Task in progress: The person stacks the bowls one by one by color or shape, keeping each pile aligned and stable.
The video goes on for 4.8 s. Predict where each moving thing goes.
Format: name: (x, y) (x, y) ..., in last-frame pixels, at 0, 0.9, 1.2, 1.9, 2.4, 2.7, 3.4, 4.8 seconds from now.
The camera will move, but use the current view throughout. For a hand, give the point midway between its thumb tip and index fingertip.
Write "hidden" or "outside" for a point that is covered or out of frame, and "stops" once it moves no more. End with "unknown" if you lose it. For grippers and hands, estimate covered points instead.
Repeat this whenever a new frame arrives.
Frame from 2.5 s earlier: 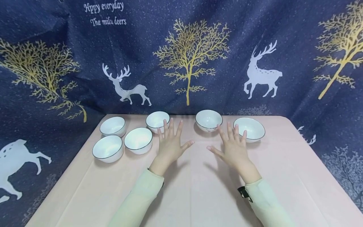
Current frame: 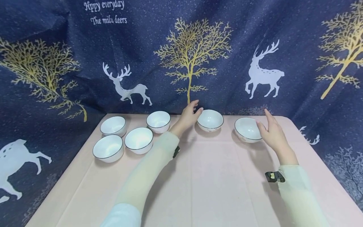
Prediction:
wide white bowl with dark rim: (248, 130) (248, 130) (248, 130) (250, 129) (250, 130) (250, 130) (248, 132) (235, 146)
left hand: (200, 104) (193, 109) (195, 112) (199, 116) stops
right hand: (263, 114) (267, 123) (266, 126) (263, 131) (263, 132) (264, 132) (262, 135) (249, 145)

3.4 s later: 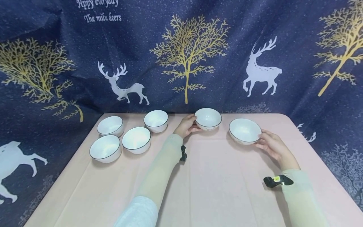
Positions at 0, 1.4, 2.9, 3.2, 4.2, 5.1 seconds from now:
wide white bowl with dark rim: (245, 131) (231, 145) (220, 161) (220, 161) (221, 162) (220, 168)
wide white bowl with dark rim: (208, 119) (207, 119) (204, 120) (206, 121) (217, 131) (221, 148)
left hand: (195, 116) (194, 116) (191, 116) (193, 117) (202, 125) (206, 138)
right hand: (260, 133) (247, 143) (235, 157) stops

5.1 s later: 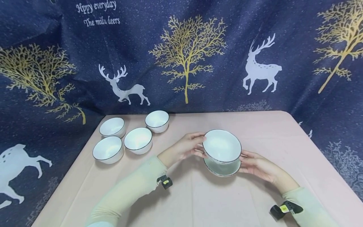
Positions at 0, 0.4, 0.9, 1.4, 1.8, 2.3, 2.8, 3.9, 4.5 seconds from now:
wide white bowl with dark rim: (222, 166) (222, 170) (222, 173) (221, 174) (221, 174) (221, 174) (221, 174) (218, 174) (218, 174)
wide white bowl with dark rim: (222, 146) (223, 151) (223, 155) stops
left hand: (207, 137) (209, 141) (210, 143) (209, 146) (209, 147) (208, 148) (208, 148) (201, 150) (178, 144)
right hand: (238, 156) (237, 157) (237, 157) (238, 156) (237, 156) (238, 156) (237, 156) (240, 148) (236, 135)

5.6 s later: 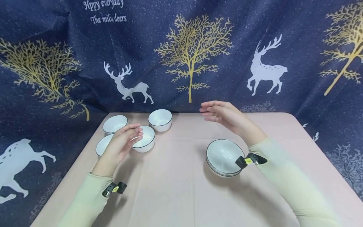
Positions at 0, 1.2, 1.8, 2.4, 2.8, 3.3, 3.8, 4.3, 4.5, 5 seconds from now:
left hand: (138, 128) (125, 131) (129, 143) (133, 148) (132, 148) (132, 147) (131, 147) (131, 148) (130, 148) (128, 146)
right hand: (204, 106) (171, 95) (171, 107) (170, 116) (166, 122) (168, 123) (171, 123) (172, 124) (173, 124) (173, 128)

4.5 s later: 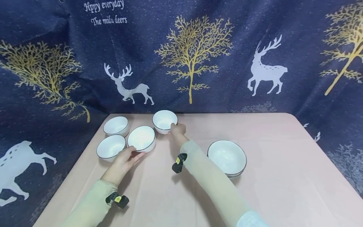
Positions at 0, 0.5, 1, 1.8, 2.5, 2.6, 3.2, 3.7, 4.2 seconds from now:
small white bowl with dark rim: (165, 122) (165, 124) (165, 127) (167, 143) (173, 154) (174, 155) (179, 160) stops
small white bowl with dark rim: (141, 139) (139, 136) (136, 133) (137, 128) (145, 130) (147, 130) (153, 133) (156, 135) (164, 137)
left hand: (131, 149) (129, 147) (128, 144) (128, 138) (135, 138) (136, 139) (142, 144) (146, 143) (152, 142)
right hand: (174, 125) (173, 129) (175, 134) (179, 150) (186, 158) (187, 159) (192, 163) stops

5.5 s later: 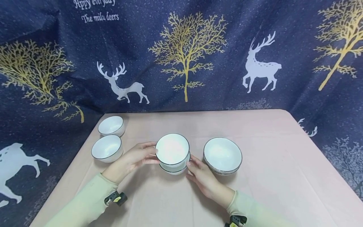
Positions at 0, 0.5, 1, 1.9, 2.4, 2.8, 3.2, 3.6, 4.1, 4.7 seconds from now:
left hand: (158, 149) (160, 150) (159, 152) (159, 154) (138, 145) (97, 138) (85, 148) (90, 155) (95, 155) (96, 153)

